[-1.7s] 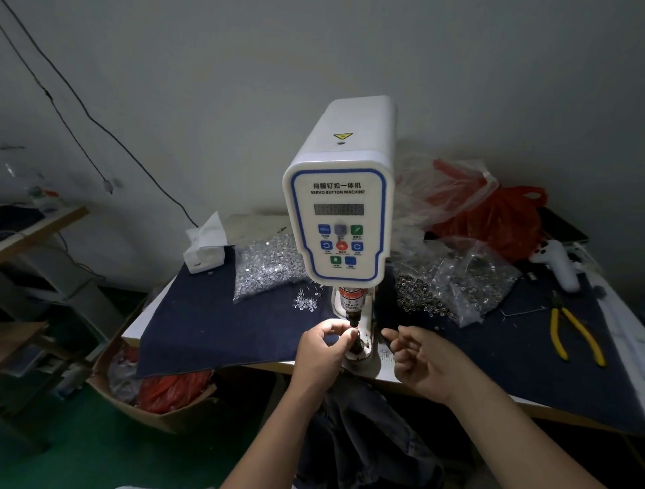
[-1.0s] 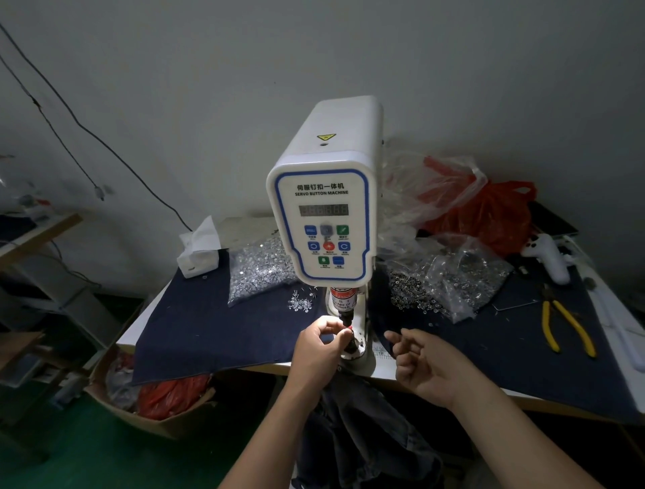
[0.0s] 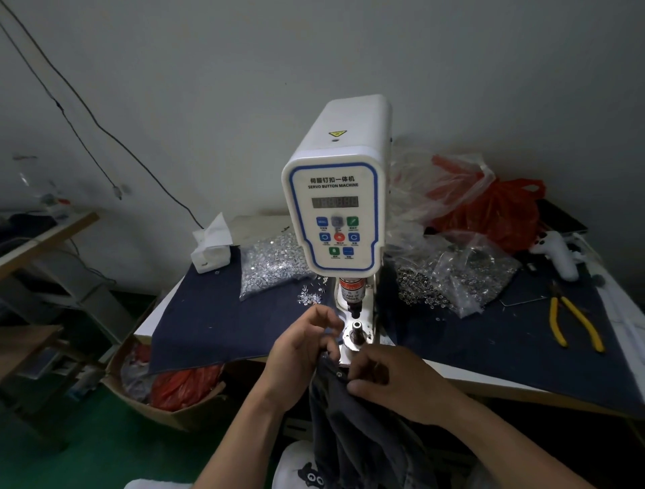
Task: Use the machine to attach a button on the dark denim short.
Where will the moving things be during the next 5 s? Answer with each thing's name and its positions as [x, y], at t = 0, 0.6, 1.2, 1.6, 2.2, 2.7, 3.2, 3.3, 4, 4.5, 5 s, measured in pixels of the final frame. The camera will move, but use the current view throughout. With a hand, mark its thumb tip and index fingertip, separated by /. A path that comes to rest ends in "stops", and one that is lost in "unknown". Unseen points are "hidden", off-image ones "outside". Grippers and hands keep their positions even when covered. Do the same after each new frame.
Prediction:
dark denim shorts: [365, 432] [386, 430] [382, 402] [375, 393] [375, 398] [372, 398] [375, 397] [375, 397] [374, 399] [369, 405] [385, 414]
left hand: [326, 335]/[337, 327] [357, 359]/[350, 375] [336, 326]/[330, 348] [331, 318]/[324, 335] [351, 331]/[337, 340] [344, 331]/[335, 338] [337, 323]/[337, 334] [337, 323]/[336, 335] [337, 325]/[336, 337] [332, 339]/[333, 339] [331, 383]/[346, 399]
right hand: [348, 382]/[352, 380] [366, 367]/[372, 379] [377, 329]/[382, 341] [372, 320]/[377, 335] [365, 323]/[372, 339] [369, 322]/[368, 337] [372, 324]/[371, 338] [374, 323]/[374, 338] [374, 323]/[372, 337] [382, 334]/[372, 343] [389, 342]/[385, 337]

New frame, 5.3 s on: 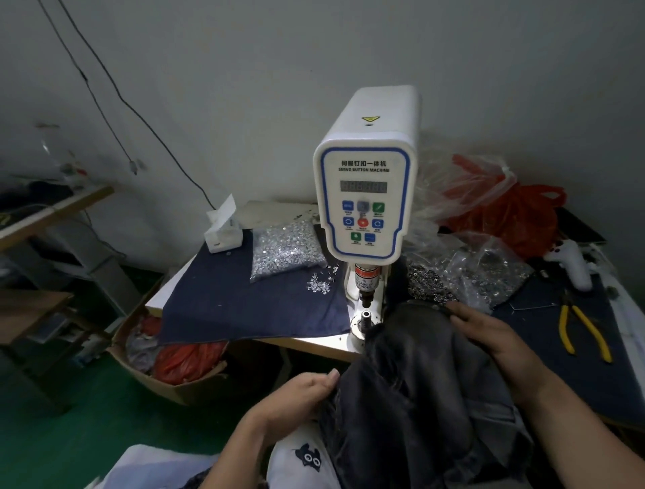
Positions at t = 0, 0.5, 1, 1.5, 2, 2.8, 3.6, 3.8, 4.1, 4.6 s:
dark denim shorts: [423, 403] [349, 427] [379, 413] [342, 378] [332, 370] [335, 375] [330, 373] [322, 374] [323, 388] [330, 391]
left hand: [343, 367]/[355, 391] [379, 343]/[378, 324] [350, 343]/[358, 344] [308, 292]/[326, 304] [314, 281]/[307, 280] [310, 287]/[306, 291] [303, 288]/[305, 290] [309, 292]/[308, 290] [322, 311]/[322, 304] [339, 312]/[340, 306]
right hand: [450, 323]/[436, 312] [375, 365]/[368, 330] [393, 330]/[392, 342] [484, 294]/[478, 301] [464, 276]/[462, 274] [443, 297]/[446, 298] [410, 299]/[406, 313] [391, 295]/[390, 314] [371, 303]/[375, 318] [365, 307]/[369, 308]

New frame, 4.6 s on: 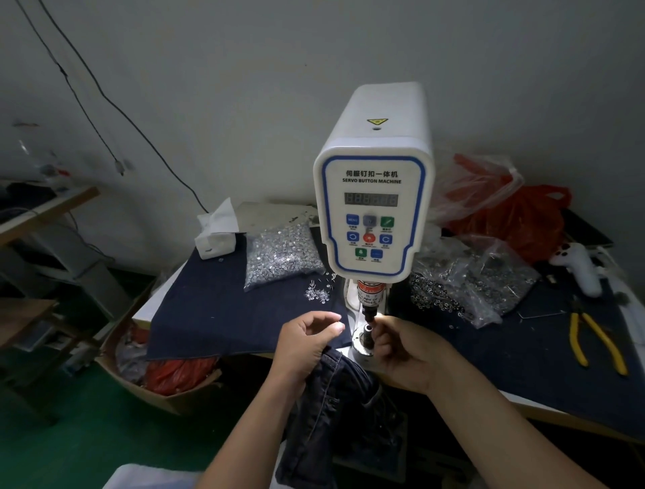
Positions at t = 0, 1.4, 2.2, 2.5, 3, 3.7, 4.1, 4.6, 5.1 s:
dark denim shorts: [333, 413] [356, 418] [386, 432] [383, 424] [384, 395] [377, 395] stops
left hand: [340, 326]/[341, 320] [371, 325]/[366, 323] [345, 371]/[348, 373] [345, 349]/[358, 349] [333, 313]/[335, 332] [332, 315]/[334, 336] [333, 315]/[337, 335] [334, 314]/[335, 336] [335, 317]/[343, 332]
right hand: [367, 321]/[373, 323] [410, 329]/[395, 333] [396, 347]/[390, 362] [399, 371]/[414, 382] [389, 315]/[384, 331] [384, 321]/[388, 335] stops

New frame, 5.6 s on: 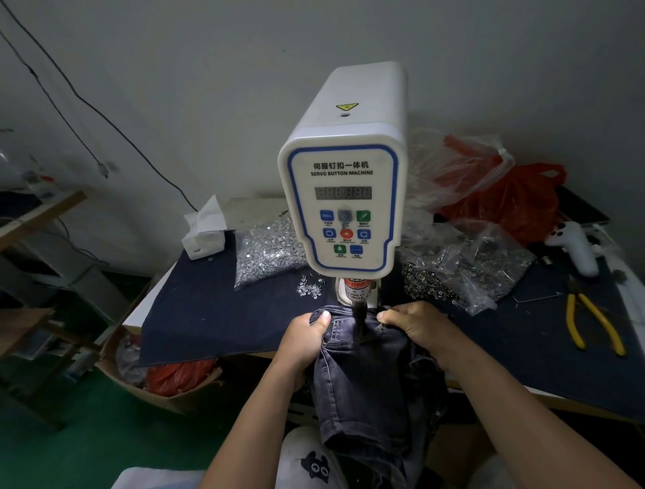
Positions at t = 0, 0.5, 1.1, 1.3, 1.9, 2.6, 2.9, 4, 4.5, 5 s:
dark denim shorts: [373, 391] [371, 393] [313, 393] [309, 376] [315, 373] [319, 396] [343, 401] [353, 405] [351, 405] [356, 409]
left hand: [326, 313]/[335, 329] [329, 313]/[342, 327] [276, 289]/[281, 327] [290, 298]/[291, 301] [296, 291]/[298, 293] [311, 314]/[312, 314] [322, 321]/[320, 321] [341, 321]/[341, 326] stops
right hand: [377, 316]/[378, 327] [380, 321]/[388, 340] [448, 281]/[448, 294] [457, 284]/[446, 294] [448, 279]/[441, 295] [372, 315]/[371, 316] [368, 313]/[369, 320] [360, 317]/[359, 320] [359, 314]/[352, 318] [357, 312]/[352, 317]

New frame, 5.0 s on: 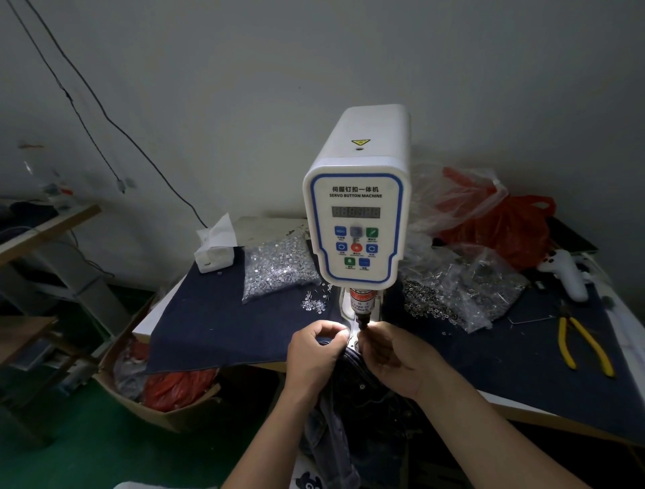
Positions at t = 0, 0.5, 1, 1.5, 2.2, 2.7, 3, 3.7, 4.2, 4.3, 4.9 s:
dark denim shorts: [358, 418] [357, 418] [362, 418] [368, 410] [362, 411] [373, 418] [382, 408] [378, 401] [379, 405] stops
left hand: [345, 333]/[347, 336] [343, 334]/[344, 336] [353, 332]/[354, 332] [367, 330]/[364, 329] [347, 330]/[355, 325] [355, 354]/[349, 347] [334, 330]/[354, 345] [334, 321]/[327, 346] stops
right hand: [361, 324]/[356, 329] [361, 324]/[355, 327] [365, 328]/[364, 330] [406, 323]/[394, 328] [391, 341]/[393, 357] [393, 364]/[386, 363] [393, 335]/[390, 353] [383, 324]/[383, 344] [385, 329]/[386, 348] stops

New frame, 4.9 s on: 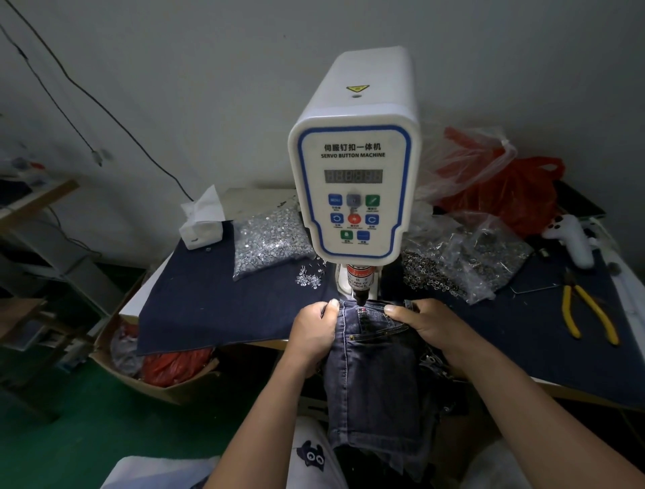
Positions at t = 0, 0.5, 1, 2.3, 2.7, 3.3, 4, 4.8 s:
dark denim shorts: [379, 383] [378, 382] [369, 399] [337, 395] [323, 369] [319, 371] [320, 367] [349, 388]
left hand: [334, 300]/[323, 322] [334, 300]/[326, 322] [356, 334]/[357, 345] [313, 321]/[331, 333] [306, 291]/[305, 299] [308, 281]/[312, 285] [311, 281]/[315, 279] [336, 303]/[340, 306]
right hand: [384, 305]/[384, 320] [384, 306]/[381, 319] [374, 305]/[368, 327] [439, 279]/[439, 279] [423, 275]/[416, 277] [383, 296]/[379, 303] [363, 307]/[363, 310] [365, 306]/[361, 312]

